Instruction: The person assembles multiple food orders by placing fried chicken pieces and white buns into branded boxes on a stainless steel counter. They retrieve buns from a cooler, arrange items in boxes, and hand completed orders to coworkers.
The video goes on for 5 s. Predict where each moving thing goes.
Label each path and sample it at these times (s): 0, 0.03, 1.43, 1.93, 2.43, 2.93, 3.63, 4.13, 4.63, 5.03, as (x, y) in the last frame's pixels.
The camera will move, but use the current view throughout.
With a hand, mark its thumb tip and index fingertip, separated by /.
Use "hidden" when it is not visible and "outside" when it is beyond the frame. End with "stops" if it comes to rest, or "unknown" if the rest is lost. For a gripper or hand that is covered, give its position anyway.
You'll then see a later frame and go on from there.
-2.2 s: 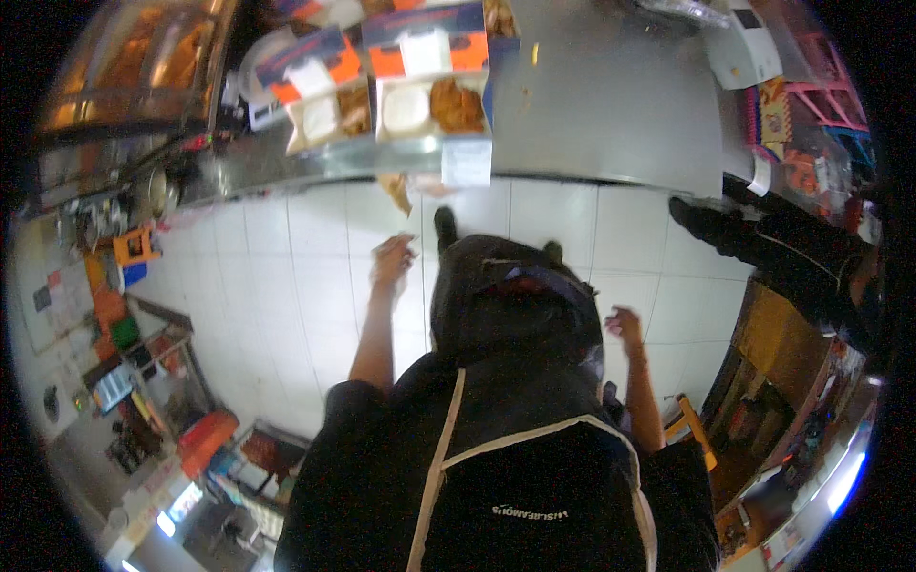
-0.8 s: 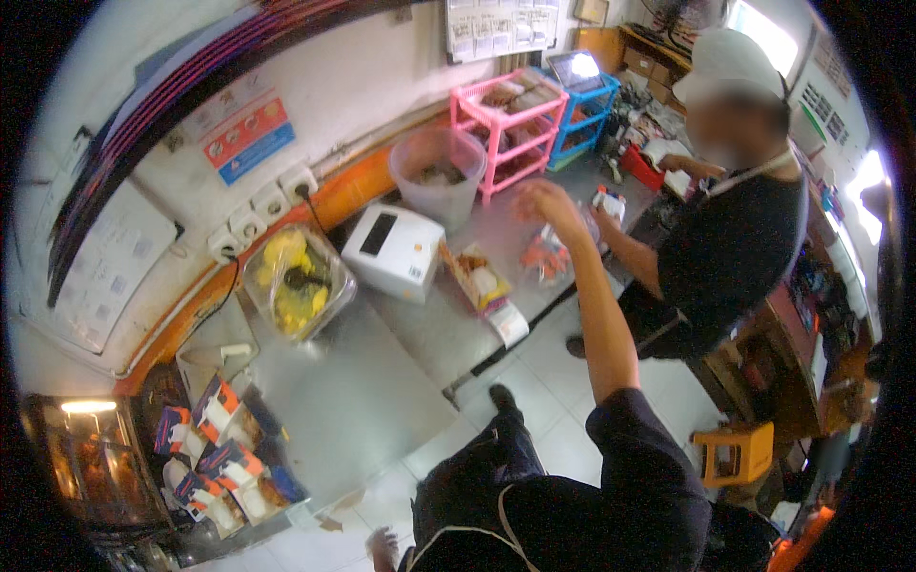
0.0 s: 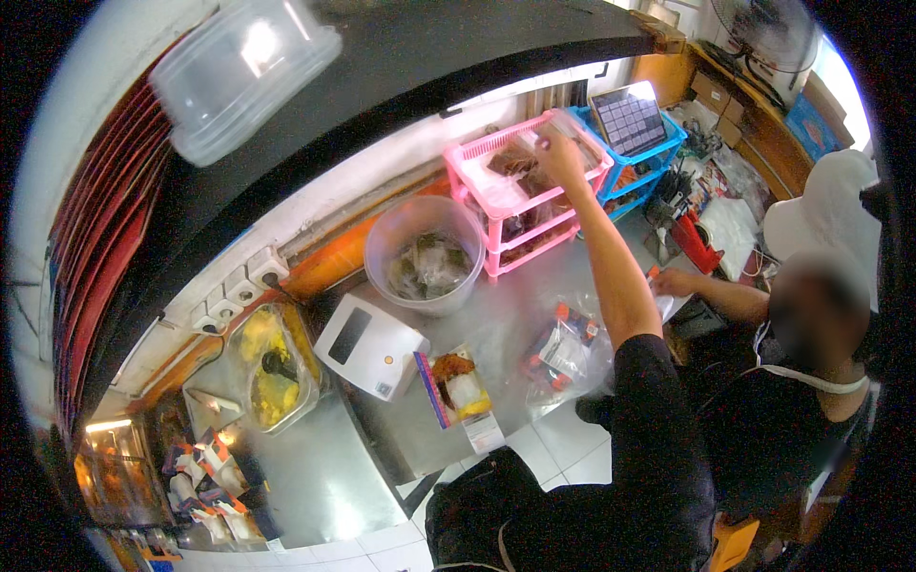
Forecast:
small red sauce packet: (541, 142) (538, 141) (302, 490) (232, 443) hidden hidden hidden hidden hidden hidden
small dark sauce packet: hidden hidden hidden hidden hidden hidden (552, 230) (384, 533) (184, 443) hidden
small dark sauce packet: hidden hidden hidden hidden hidden hidden hidden (364, 524) outside (218, 524)
left hand: (403, 565)/(407, 557) (402, 566)/(406, 558) (295, 506)/(296, 497) (238, 505)/(240, 499) (251, 520)/(244, 511) (286, 540)/(286, 532) (393, 446)/(398, 438) (351, 516)/(358, 511) outside (219, 527)/(216, 524)
right hand: (531, 157)/(548, 150) (526, 149)/(543, 142) (295, 490)/(304, 487) (224, 440)/(230, 440) (236, 461)/(225, 447) (548, 235)/(558, 227) (562, 236)/(560, 239) (381, 523)/(379, 522) (184, 441)/(186, 438) (203, 445)/(203, 444)

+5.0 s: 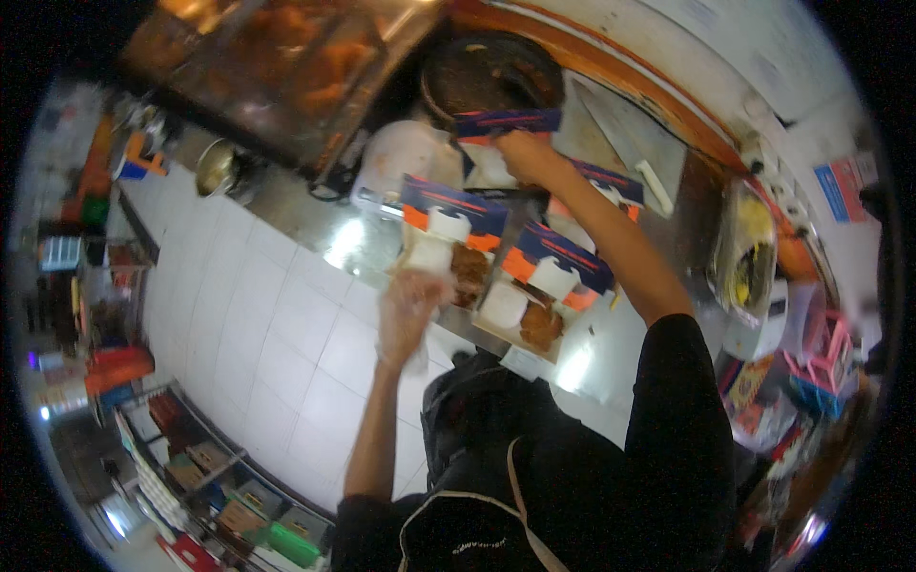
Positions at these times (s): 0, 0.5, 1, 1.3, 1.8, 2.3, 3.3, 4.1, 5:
open blue-orange box of chicken and rice: (537, 293) (537, 293) (537, 293) (538, 287) (538, 310) (541, 314) (663, 368) (742, 396) (742, 396)
white order receipt: (524, 363) (524, 363) (525, 384) (601, 419) (654, 432) (650, 402) (724, 407) (713, 429) (730, 419)
open yellow-purple box of chicken and rice: (744, 380) (744, 380) (744, 380) (744, 380) (744, 380) (744, 380) (744, 380) (744, 380) (730, 355)
white order receipt: (712, 409) (712, 409) (712, 409) (712, 409) (712, 409) (712, 409) (712, 409) (712, 409) (696, 385)
left hand: (439, 296)/(438, 288) (415, 238)/(420, 225) (480, 303)/(487, 286) (483, 332)/(485, 329) (511, 373)/(498, 358) (498, 328)/(491, 317) (616, 363)/(622, 358) (694, 414)/(688, 396) (711, 343)/(717, 337)
right hand: (510, 161)/(503, 156) (595, 342)/(595, 339) (526, 388)/(531, 388) (583, 416)/(591, 407) (627, 420)/(621, 404) (620, 395)/(613, 384) (697, 399)/(693, 391) (689, 426)/(685, 424) (711, 405)/(706, 409)

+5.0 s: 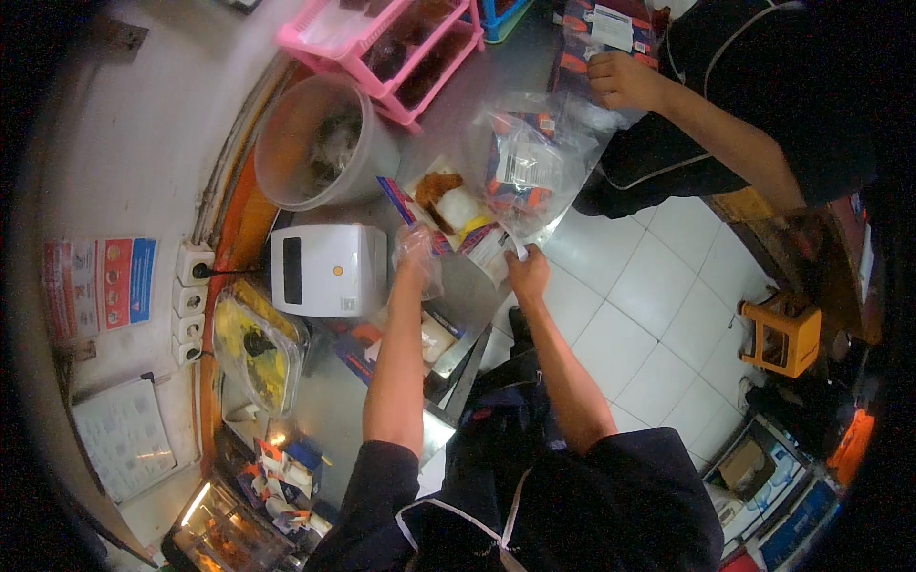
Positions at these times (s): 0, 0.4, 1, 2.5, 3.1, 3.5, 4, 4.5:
white order receipt: (515, 246) (503, 242) (561, 204) (509, 266) (495, 238) (514, 208) (550, 181) (482, 304)
open yellow-purple box of chicken and rice: (444, 207) (432, 209) (428, 202) (439, 207) (441, 190) (446, 181) (458, 155) (458, 155)
white order receipt: (490, 257) (484, 253) hidden (488, 243) (478, 250) (498, 234) (514, 191) (514, 191)
clear plastic bag with boxed order: (525, 164) (525, 164) (528, 163) (483, 86) stops
left hand: (426, 247)/(420, 234) (427, 233)/(418, 229) (532, 197)/(489, 171) (461, 247)/(431, 243) (454, 238)/(446, 223) (447, 233)/(441, 220) (477, 245)/(462, 239) (419, 395)/(405, 406)
right hand: (508, 253)/(521, 248) (501, 250)/(514, 243) (540, 229)/(561, 202) (506, 278)/(521, 271) (493, 255)/(516, 243) (514, 229)/(531, 227) (545, 195)/(566, 187) (480, 306)/(481, 305)

